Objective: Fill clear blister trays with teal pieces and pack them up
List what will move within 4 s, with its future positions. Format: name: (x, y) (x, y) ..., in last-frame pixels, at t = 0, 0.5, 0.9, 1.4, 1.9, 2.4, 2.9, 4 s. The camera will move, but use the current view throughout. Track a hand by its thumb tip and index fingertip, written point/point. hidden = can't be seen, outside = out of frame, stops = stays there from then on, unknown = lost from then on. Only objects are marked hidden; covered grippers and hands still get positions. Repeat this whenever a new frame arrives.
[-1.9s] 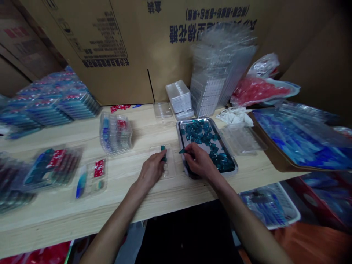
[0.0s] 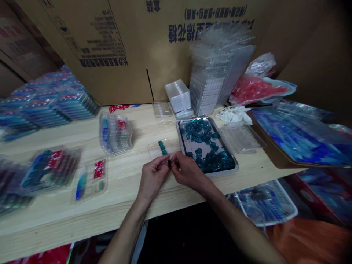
small teal piece: (169, 162) (166, 167) (167, 171) (167, 167) (167, 163) (167, 158) hidden hidden
small teal piece: hidden hidden hidden hidden hidden (194, 147) (195, 145) (179, 155)
left hand: (171, 164)/(171, 156) (166, 169)/(166, 163) (168, 174)/(171, 166) (167, 170)/(168, 162) (166, 158)/(171, 158) (166, 161)/(171, 158) (195, 147)/(195, 141) (178, 156)/(178, 150)
right hand: (174, 165)/(172, 163) (171, 169)/(170, 167) (173, 172)/(171, 172) (172, 168)/(170, 169) (191, 155)/(188, 153) (197, 150)/(192, 141) (196, 149)/(192, 141) (184, 154)/(184, 157)

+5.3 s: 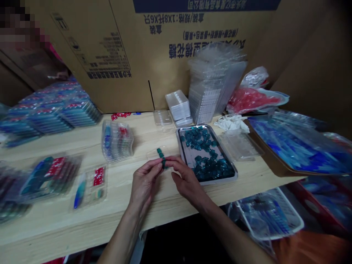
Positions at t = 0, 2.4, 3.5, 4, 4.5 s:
clear blister tray for teal pieces: (158, 155) (76, 197) (96, 193) (91, 200) (99, 196)
blister pack with blue pen and red piece: (91, 187) (91, 187) (98, 194) (92, 203) (79, 208)
small pale green piece: (100, 194) hidden (93, 208) hidden hidden
left hand: (164, 165)/(161, 160) (59, 214)/(59, 211) (108, 201)/(82, 193) (107, 204)/(70, 201) (81, 223)/(80, 208)

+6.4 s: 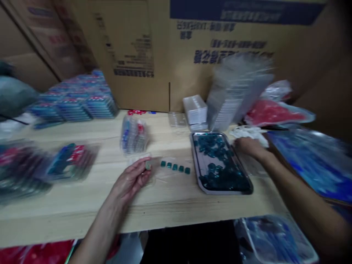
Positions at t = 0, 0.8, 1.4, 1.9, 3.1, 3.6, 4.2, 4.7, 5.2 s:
clear blister tray for teal pieces: (175, 170) (175, 170) (168, 171) (172, 168) (134, 169) (59, 166) (58, 162) (57, 159) (57, 159)
blister pack with blue pen and red piece: (141, 169) (141, 169) (137, 172) (136, 173) (135, 172) (64, 170) (62, 165) (61, 161) (61, 161)
small pale green piece: (148, 166) (138, 172) (142, 177) (144, 181) hidden hidden hidden hidden hidden
left hand: (146, 167)/(146, 159) (139, 171)/(140, 165) (143, 180)/(147, 182) (136, 194)/(146, 188) (144, 178)/(133, 170) (80, 183)/(59, 171) (87, 144)/(76, 142) (120, 123)/(118, 120) (111, 123)/(108, 112)
right hand: (235, 143)/(234, 146) (225, 142)/(222, 140) (181, 166)/(176, 162) (177, 183)/(172, 183) (152, 174)/(154, 163) (152, 177)/(154, 169) (152, 176)/(150, 169) (153, 176)/(149, 166) (164, 122)/(171, 117)

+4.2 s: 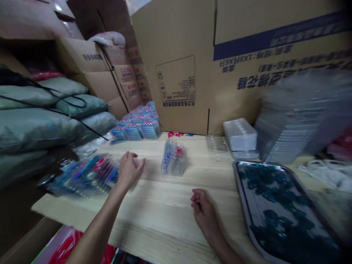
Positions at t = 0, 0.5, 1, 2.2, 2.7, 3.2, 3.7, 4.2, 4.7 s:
blister pack with blue pen and red piece: (174, 154) (174, 154) (174, 154) (192, 161) (195, 177) (194, 173) (170, 189) (159, 184) (159, 184)
empty clear blister tray: hidden hidden hidden (192, 193) (176, 193) (236, 123) (215, 144) stops
clear blister tray for teal pieces: hidden (221, 140) (216, 139) (209, 152) (209, 152) (209, 152) (207, 152) (205, 194) (207, 202)
clear slotted blister tray: (217, 144) (217, 144) (216, 138) (209, 152) (209, 152) (209, 152) (207, 151) (194, 155) (194, 155)
left hand: (146, 158)/(139, 156) (168, 142)/(167, 139) (163, 142)/(161, 134) (195, 206)/(187, 182) (187, 208)/(165, 182) (201, 189)/(199, 174) (168, 212)/(176, 196) (198, 190)/(192, 180) (219, 218)/(217, 201)
right hand: (194, 201)/(193, 192) (195, 201)/(191, 189) (207, 143)/(214, 138) (189, 164)/(189, 158) (188, 200)/(185, 185) (244, 119)/(254, 103) (208, 172)/(212, 158) (222, 186)/(220, 180) (230, 222)/(225, 202)

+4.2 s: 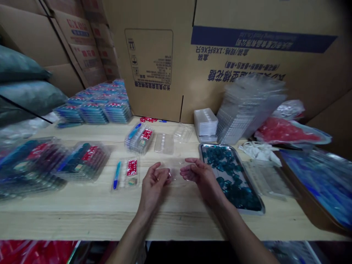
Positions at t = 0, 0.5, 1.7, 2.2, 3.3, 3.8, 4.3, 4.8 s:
clear blister tray for teal pieces: (174, 173) (176, 180) (200, 181) stops
small teal piece: hidden hidden (229, 161) (216, 177) (208, 190) (189, 166) (194, 169) hidden
left hand: (168, 170)/(163, 164) (184, 192)/(184, 179) (220, 162)/(215, 160) (202, 180)/(207, 167) (204, 192)/(206, 187) (183, 166)/(188, 166) (188, 170)/(191, 168) (198, 171)/(202, 170)
right hand: (188, 164)/(187, 160) (192, 192)/(190, 178) (219, 167)/(215, 164) (211, 180)/(207, 179) (205, 191)/(201, 190) (213, 182)/(208, 178) (219, 167)/(213, 161) (217, 169)/(214, 166)

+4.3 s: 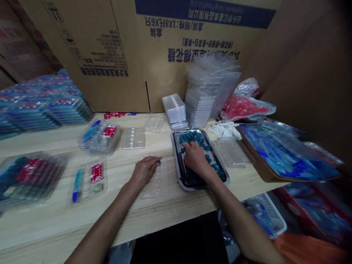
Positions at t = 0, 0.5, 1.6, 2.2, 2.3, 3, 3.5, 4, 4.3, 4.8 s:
small teal piece: (183, 150) hidden (171, 163) (169, 172) (168, 171) (161, 167) (155, 163) stops
small teal piece: hidden hidden hidden hidden hidden (188, 150) (165, 169) (150, 173) (156, 174) (155, 160)
left hand: (158, 163)/(162, 161) (167, 163)/(171, 160) (171, 164)/(172, 157) (168, 174)/(171, 166) (167, 174)/(169, 167) (154, 169)/(161, 169) (167, 168)/(167, 163) (149, 173)/(148, 169) (154, 172)/(159, 172) (155, 166)/(158, 162)
right hand: (188, 154)/(184, 149) (187, 155)/(185, 153) (175, 166)/(171, 165) (173, 171)/(171, 173) (172, 171)/(170, 172) (188, 154)/(186, 151) (168, 171)/(165, 169) (181, 162)/(178, 158) (195, 160)/(191, 158) (185, 162)/(182, 159)

